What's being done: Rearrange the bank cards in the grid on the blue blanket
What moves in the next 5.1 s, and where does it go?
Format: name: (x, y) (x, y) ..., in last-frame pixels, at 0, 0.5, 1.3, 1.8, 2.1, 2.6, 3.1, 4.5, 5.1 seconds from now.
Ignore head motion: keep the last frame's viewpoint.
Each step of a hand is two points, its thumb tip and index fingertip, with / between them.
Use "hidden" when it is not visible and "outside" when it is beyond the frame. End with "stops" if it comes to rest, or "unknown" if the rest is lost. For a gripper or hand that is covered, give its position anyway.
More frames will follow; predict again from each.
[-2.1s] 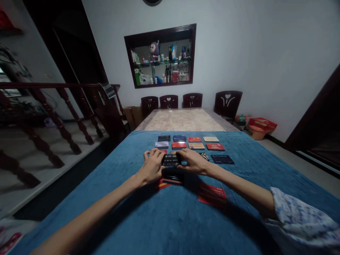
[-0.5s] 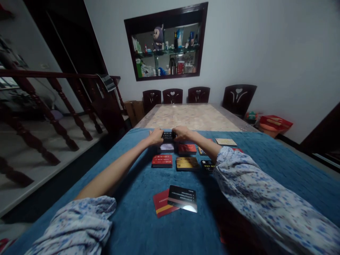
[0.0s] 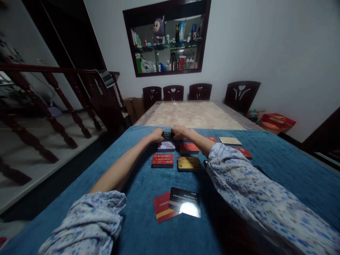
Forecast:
red bank card with gold stripe: (165, 205) (165, 205) (165, 205) (165, 205) (165, 205) (165, 205) (162, 204) (157, 201) (154, 187)
left hand: (161, 139)/(164, 137) (162, 140)/(165, 139) (161, 138)/(165, 133) (157, 146)/(162, 143) (156, 159)/(162, 157) (160, 198)/(167, 200) (155, 214)/(160, 213) (147, 210)/(151, 210) (142, 191)/(150, 190)
right hand: (176, 138)/(173, 135) (176, 139)/(170, 135) (177, 139)/(170, 134) (173, 139)/(168, 139) (171, 154)/(168, 153) (168, 181)/(164, 181) (166, 197)/(163, 198) (167, 206)/(164, 204) (167, 185)/(159, 181)

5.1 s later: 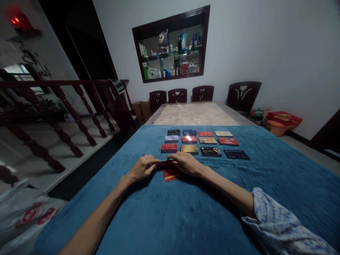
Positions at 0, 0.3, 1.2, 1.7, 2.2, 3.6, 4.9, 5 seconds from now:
red bank card with gold stripe: (164, 164) (164, 163) (166, 157) (166, 154) (168, 147) stops
left hand: (156, 164)/(162, 165) (157, 164)/(162, 161) (159, 165)/(162, 152) (158, 160)/(163, 148) (159, 153)/(166, 142) (162, 152)/(167, 149) (173, 151)/(178, 148) (177, 154)/(183, 151)
right hand: (173, 162)/(167, 160) (175, 163)/(167, 159) (174, 161)/(167, 151) (174, 158)/(168, 148) (174, 152)/(172, 145) (176, 153)/(173, 148) (187, 143)/(182, 141) (191, 145)/(186, 143)

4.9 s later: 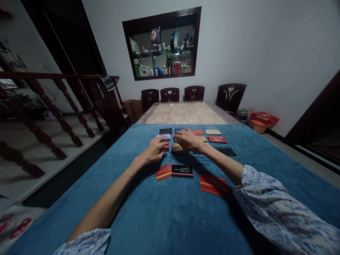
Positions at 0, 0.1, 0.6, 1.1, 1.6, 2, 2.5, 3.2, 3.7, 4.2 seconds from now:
red bank card with gold stripe: (213, 183) (213, 183) (213, 183) (223, 188) (226, 189) (226, 190) (228, 185) (223, 180) (223, 173) (221, 171)
left hand: (164, 150)/(170, 147) (169, 153)/(175, 150) (196, 175)/(203, 176) (206, 189)/(211, 187) (206, 189)/(213, 187) (209, 191)/(211, 192) (207, 183)/(212, 184) (199, 173)/(212, 172) (202, 170)/(210, 170) (200, 167)/(210, 166)
right hand: (179, 141)/(173, 140) (183, 143)/(178, 142) (201, 156)/(196, 156) (216, 175)/(211, 174) (224, 195)/(216, 186) (225, 194)/(221, 191) (227, 184)/(219, 184) (227, 175)/(217, 171) (227, 174)/(217, 167) (222, 172)/(215, 163)

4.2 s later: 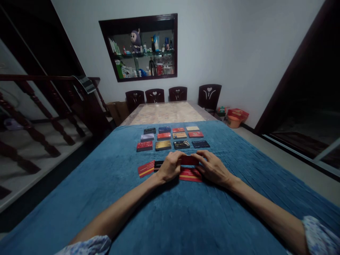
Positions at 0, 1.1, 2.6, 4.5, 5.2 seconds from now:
red bank card with gold stripe: (189, 160) (189, 158) (164, 133) stops
left hand: (179, 161)/(187, 159) (178, 164)/(186, 151) (158, 139)/(162, 135) (157, 141)/(162, 136) (159, 143)/(164, 139)
right hand: (197, 163)/(191, 156) (198, 161)/(191, 150) (169, 137)/(168, 133) unknown

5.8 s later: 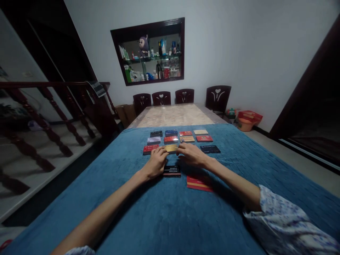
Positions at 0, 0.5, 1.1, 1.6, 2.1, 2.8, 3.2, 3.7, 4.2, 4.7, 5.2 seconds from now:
black bank card: (172, 171) (170, 170) (170, 173) (170, 175) (168, 168) (169, 166) (169, 167) (168, 167) (169, 166) (167, 160) (162, 149)
left hand: (164, 160)/(170, 156) (164, 176)/(169, 169) (164, 180)/(170, 173) (164, 181)/(169, 177) (159, 172)/(168, 167) (161, 173)/(169, 162) (161, 173)/(168, 160) (163, 175)/(166, 160) (163, 173)/(166, 159) (160, 167)/(164, 158) (157, 155)/(161, 148)
right hand: (180, 156)/(177, 156) (178, 173)/(174, 168) (178, 178)/(175, 175) (179, 177)/(176, 177) (178, 168)/(174, 173) (177, 167)/(172, 166) (179, 170)/(170, 165) (178, 171)/(167, 162) (177, 171)/(169, 161) (174, 166)/(168, 157) (168, 153)/(166, 148)

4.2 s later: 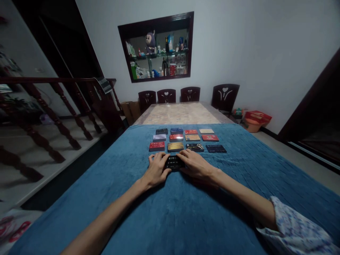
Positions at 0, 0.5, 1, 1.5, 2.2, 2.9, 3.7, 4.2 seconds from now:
black bank card: (174, 162) (172, 156) (168, 145) (165, 135) (162, 130) stops
left hand: (168, 169)/(171, 156) (165, 163)/(170, 154) (163, 151)/(166, 145) (162, 142)/(163, 138) (158, 134)/(160, 132) (158, 134)/(159, 133) (158, 134)/(160, 133) (158, 133)/(160, 129)
right hand: (182, 168)/(175, 158) (179, 163)/(174, 154) (174, 150)/(172, 145) (172, 140)/(170, 137) (168, 134)/(166, 132) stops

